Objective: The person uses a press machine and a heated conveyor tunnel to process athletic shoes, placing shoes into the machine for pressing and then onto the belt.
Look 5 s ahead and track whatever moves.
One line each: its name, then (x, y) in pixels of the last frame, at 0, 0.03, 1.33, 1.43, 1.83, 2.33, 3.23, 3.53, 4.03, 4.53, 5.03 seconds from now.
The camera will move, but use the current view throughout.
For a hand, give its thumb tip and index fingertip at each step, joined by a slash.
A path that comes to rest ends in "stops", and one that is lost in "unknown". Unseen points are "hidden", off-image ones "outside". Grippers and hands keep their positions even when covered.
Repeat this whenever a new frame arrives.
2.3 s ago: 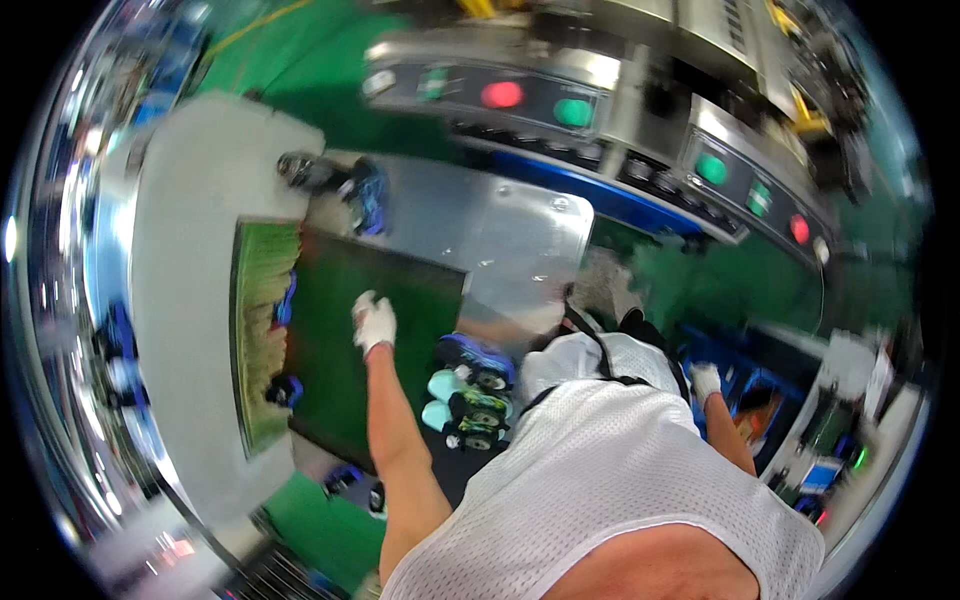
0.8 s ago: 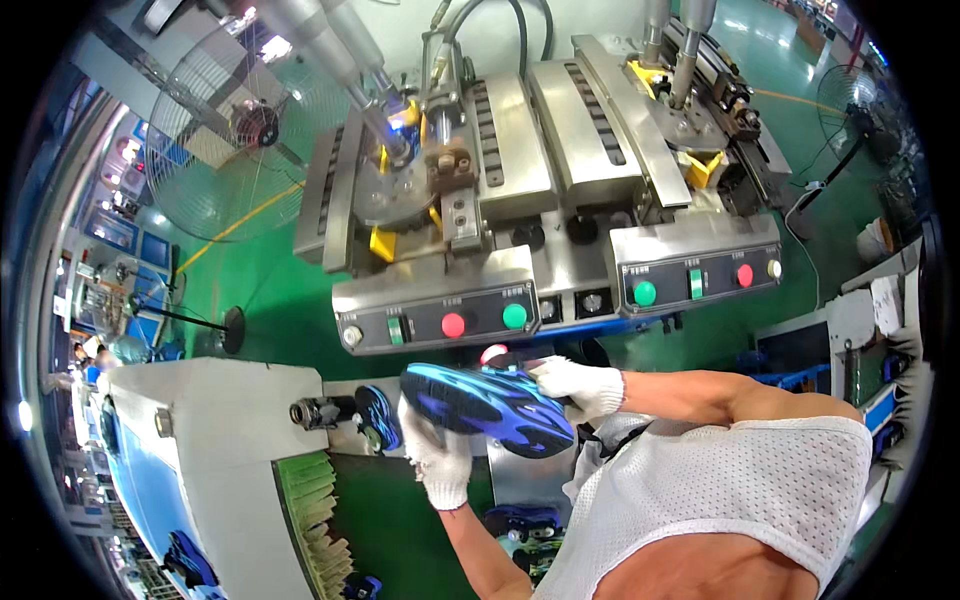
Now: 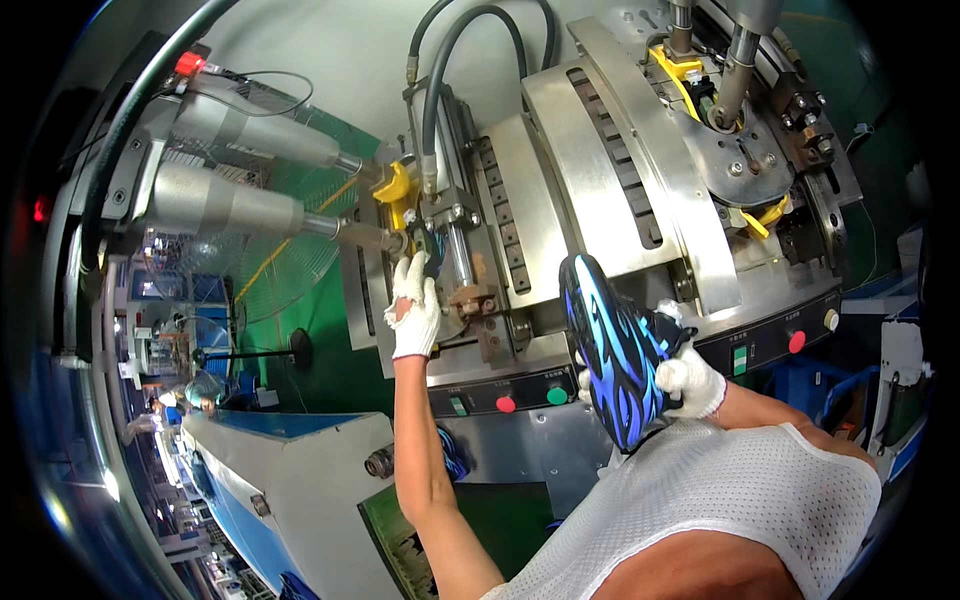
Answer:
black and blue sneaker: (618, 352) (618, 350) (471, 167) (453, 201) (439, 190) (404, 218) stops
black and blue sneaker: (420, 240) (420, 240) (563, 485) (587, 501) (570, 513) (564, 524) (564, 524) hidden hidden hidden hidden
black and blue sneaker: (442, 587) (442, 587) (442, 587) (442, 587) (442, 587) (442, 587) (478, 563) (521, 517) (771, 407) (852, 342) (750, 176)
black and blue sneaker: (702, 99) (702, 99) (702, 99) (702, 99) (702, 99) (702, 99) (702, 99) (702, 99) (702, 99) (675, 155) (709, 279)
left hand: (427, 280)/(420, 253) (430, 275)/(423, 249) (565, 497)/(553, 495) (591, 500)/(577, 501) (582, 506)/(574, 508) (561, 524)/(543, 527) (487, 556)/(483, 556) (562, 508)/(549, 501) (684, 344)/(664, 303) (679, 144)/(643, 127) (662, 303)/(634, 260)
right hand: (653, 379)/(600, 337) (649, 380)/(601, 340) (464, 166)/(470, 166) (440, 198)/(449, 196) (410, 205)/(423, 191) (590, 357)/(544, 335) (598, 490)/(588, 453) (576, 499)/(550, 478) (769, 413)/(756, 385) (842, 380)/(831, 343) (762, 175)/(752, 166)

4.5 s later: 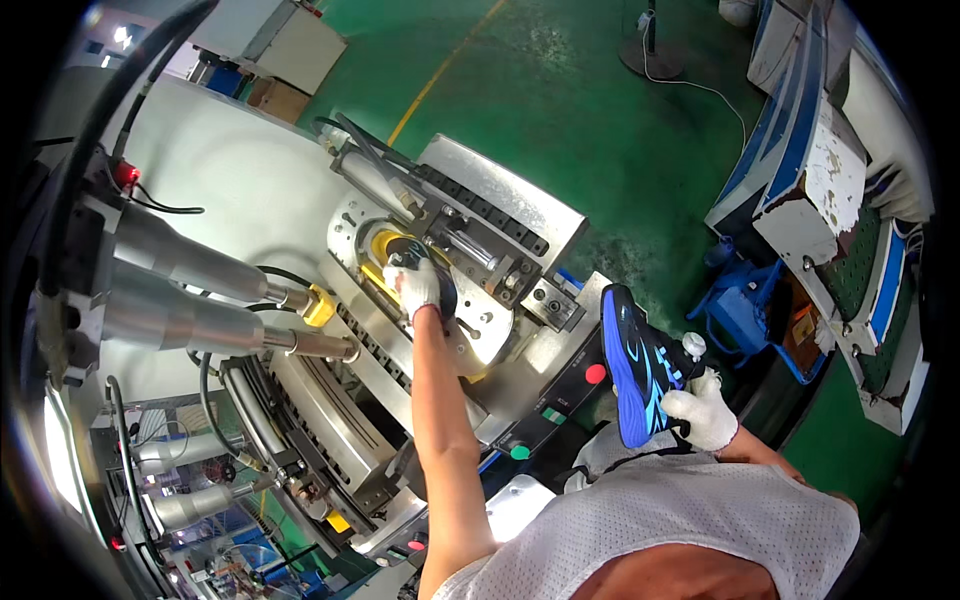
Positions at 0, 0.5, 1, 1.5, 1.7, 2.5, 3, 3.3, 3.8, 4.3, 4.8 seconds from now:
black and blue sneaker: hidden hidden hidden hidden hidden (527, 577) (826, 470) (891, 269) (907, 314) hidden hidden
black and blue sneaker: (645, 364) (422, 314) (406, 251) (387, 271) stops
black and blue sneaker: (423, 277) (422, 435) hidden hidden hidden (540, 546) (832, 426) (894, 319) hidden hidden hidden
left hand: (425, 260)/(394, 267) (435, 443)/(398, 425) (530, 527)/(511, 531) (530, 520)/(517, 522) (534, 532)/(524, 533) (545, 539)/(520, 538) (760, 429)/(767, 415) (859, 264)/(862, 211) (830, 365)/(831, 355) (540, 564)/(576, 572) (486, 586)/(483, 585)
right hand: (664, 399)/(644, 355) (438, 297)/(448, 274) (411, 267)/(418, 241) (527, 435)/(495, 422) (532, 471)/(504, 456) (554, 531)/(551, 501) (815, 425)/(822, 393) (882, 313)/(900, 313) unknown

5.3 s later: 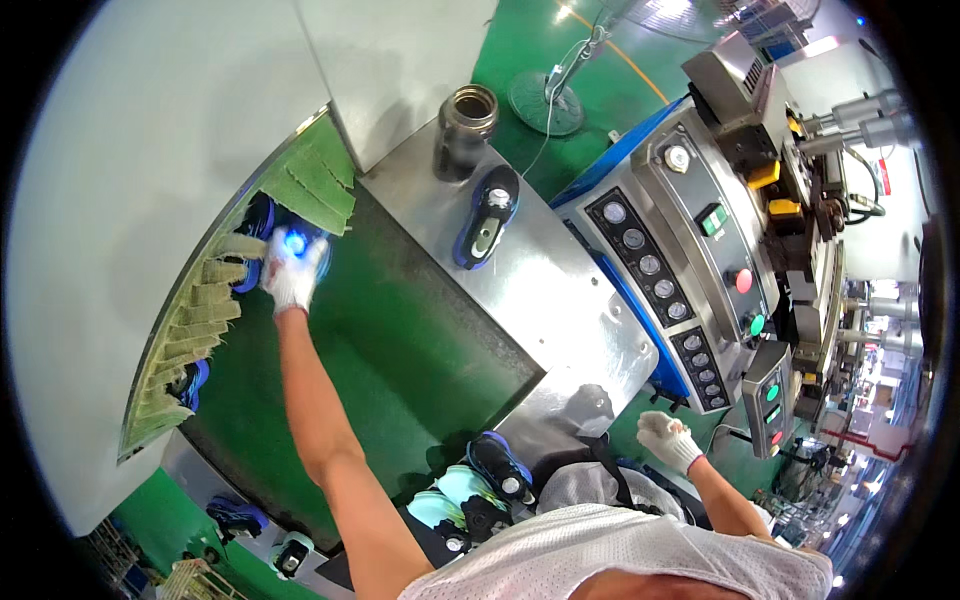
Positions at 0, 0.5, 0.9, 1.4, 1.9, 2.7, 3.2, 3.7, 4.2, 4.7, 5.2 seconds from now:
black and blue sneaker: hidden hidden (816, 181) (816, 181) (746, 145) (601, 377) (524, 408) (536, 430) stops
black and blue sneaker: (303, 252) (567, 439) (727, 405) (820, 363) (788, 366) (735, 166) (734, 139) (771, 159) hidden hidden hidden
black and blue sneaker: (189, 384) (189, 384) (189, 384) (189, 384) (189, 384) (189, 384) (189, 384) (189, 384) (198, 377) (307, 391) (743, 410)
left hand: (319, 244)/(283, 228) (583, 464)/(573, 431) (754, 327)/(784, 284) (771, 186)/(777, 174) (732, 143)/(742, 123) (577, 402)/(557, 377) (528, 416)/(500, 415) (528, 415)/(505, 404) (194, 387)/(174, 391) (300, 409)/(287, 406) (749, 434)/(773, 406)
right hand: (641, 437)/(646, 419) (585, 468)/(576, 429) (746, 431)/(722, 429) (828, 387)/(816, 351) (792, 392)/(784, 366) (736, 141)/(727, 142) (716, 128)/(713, 124) (685, 303)/(714, 264) (706, 400)/(726, 367) (634, 437)/(651, 396) (716, 431)/(727, 396)

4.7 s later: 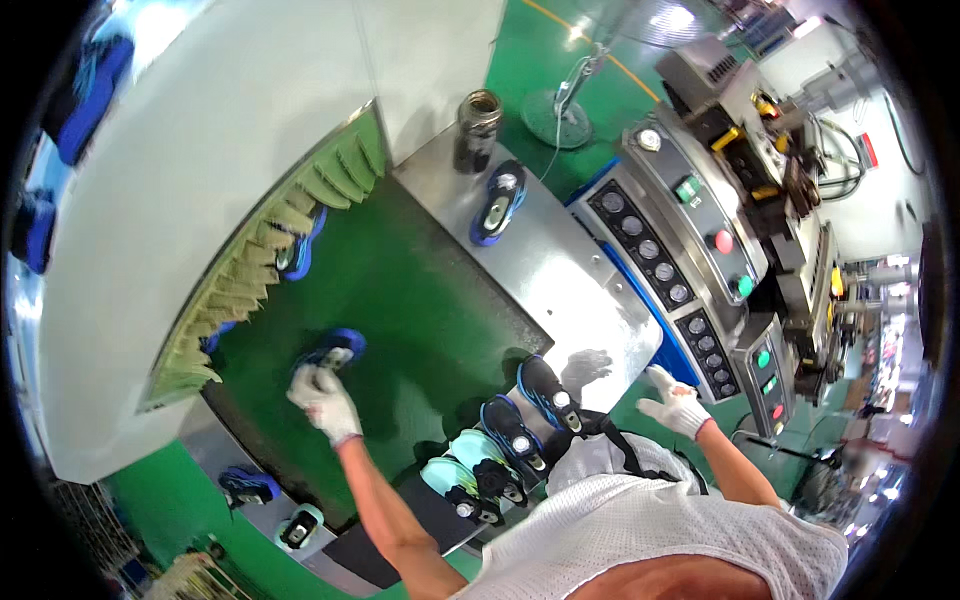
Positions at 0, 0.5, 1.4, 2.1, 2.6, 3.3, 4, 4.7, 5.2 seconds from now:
black and blue sneaker: (547, 393) (547, 393) (547, 393) (547, 393) (547, 393) (528, 388) (690, 398) (758, 563) (763, 567)
black and blue sneaker: hidden hidden (786, 286) (734, 365) (548, 374) (573, 374) (702, 427) outside outside
black and blue sneaker: (330, 355) (748, 365) (800, 447) (800, 291) (820, 293) hidden hidden hidden hidden
left hand: (322, 372)/(309, 369) (752, 386)/(773, 355) (793, 286)/(792, 266) (715, 366)/(711, 335) (553, 384)/(512, 383) (558, 420)/(519, 409) (663, 423)/(656, 384) (737, 554)/(753, 539) (710, 497)/(712, 487)
right hand: (642, 408)/(656, 370) (720, 389)/(728, 357) (794, 457)/(784, 443) (792, 281)/(791, 287) (800, 285)/(803, 286) (573, 408)/(582, 367) (687, 435)/(697, 424) (701, 599)/outside (736, 527)/(739, 526)

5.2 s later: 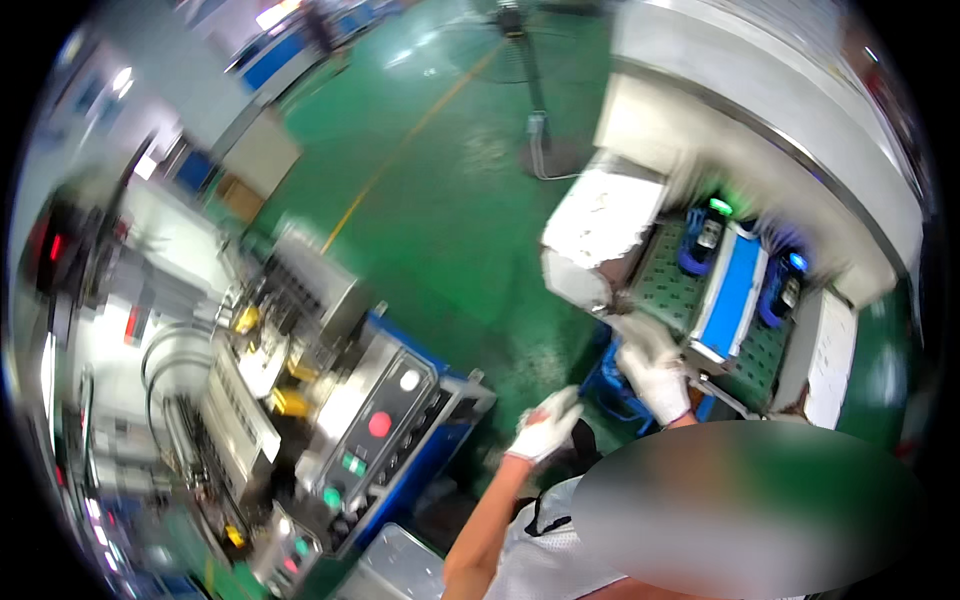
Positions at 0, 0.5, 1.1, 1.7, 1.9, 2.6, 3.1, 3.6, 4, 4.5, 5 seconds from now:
black and blue sneaker: hidden hidden hidden hidden (191, 467) (191, 467) (229, 452) (223, 540) outside outside (424, 597)
black and blue sneaker: outside outside outside outside outside (243, 482) (266, 465) (228, 479) (245, 430) (231, 431) (220, 467)
left hand: (569, 415)/(561, 394) outside outside outside outside (224, 500)/(215, 488) (235, 444)/(229, 436) (251, 547)/(242, 543) outside (446, 585)/outside (444, 577)/(439, 590)
right hand: (620, 362)/(628, 331) (515, 458)/(512, 436) (486, 490)/(488, 456) (387, 593)/(406, 585) (340, 588)/(351, 595) (252, 480)/(253, 480) (264, 476)/(276, 463) (226, 477)/(232, 466) (233, 434)/(236, 426) (223, 443)/(226, 437) (360, 503)/(328, 491)

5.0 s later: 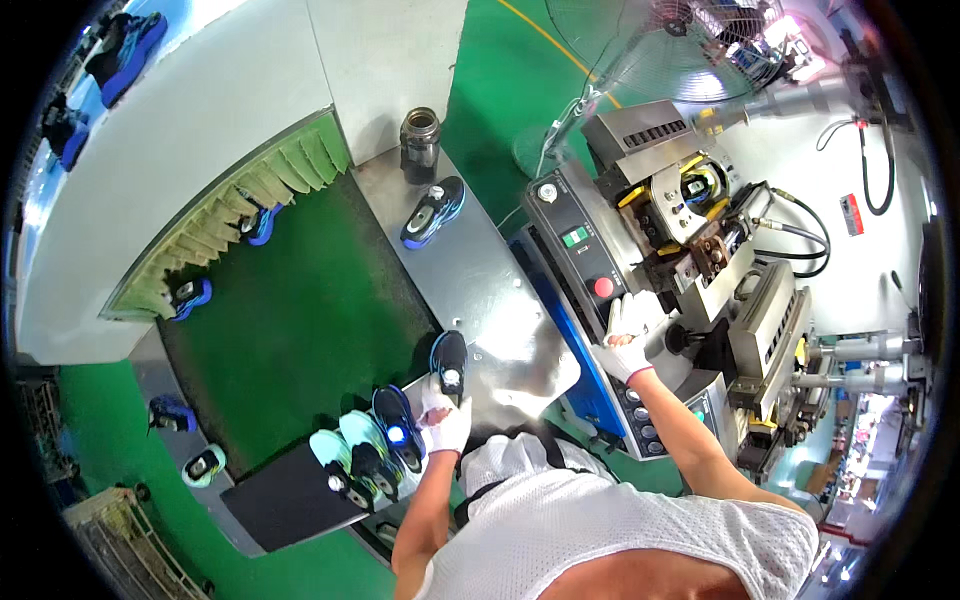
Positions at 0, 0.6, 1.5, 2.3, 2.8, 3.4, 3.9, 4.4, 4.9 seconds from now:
black and blue sneaker: (447, 369) (440, 368) (638, 478) outside stops
black and blue sneaker: (434, 211) (422, 210) (642, 495) outside outside hidden hidden hidden hidden
black and blue sneaker: (189, 294) (189, 294) (189, 294) (189, 294) (189, 294) (189, 294) (191, 303) (320, 351) (642, 422)
left hand: (466, 396)/(437, 374) (470, 406)/(438, 379) (602, 484)/(595, 443) outside (598, 499)/(596, 488) (319, 367)/(302, 350) (181, 300)/(165, 306) (327, 353)/(323, 348) (698, 416)/(730, 376)
right hand: (596, 338)/(617, 302) (419, 211)/(444, 207) (635, 501)/(622, 495) outside (630, 550)/(624, 540) (588, 470)/(593, 462) (583, 450)/(589, 445) (460, 405)/(470, 370) (629, 443)/(631, 444)

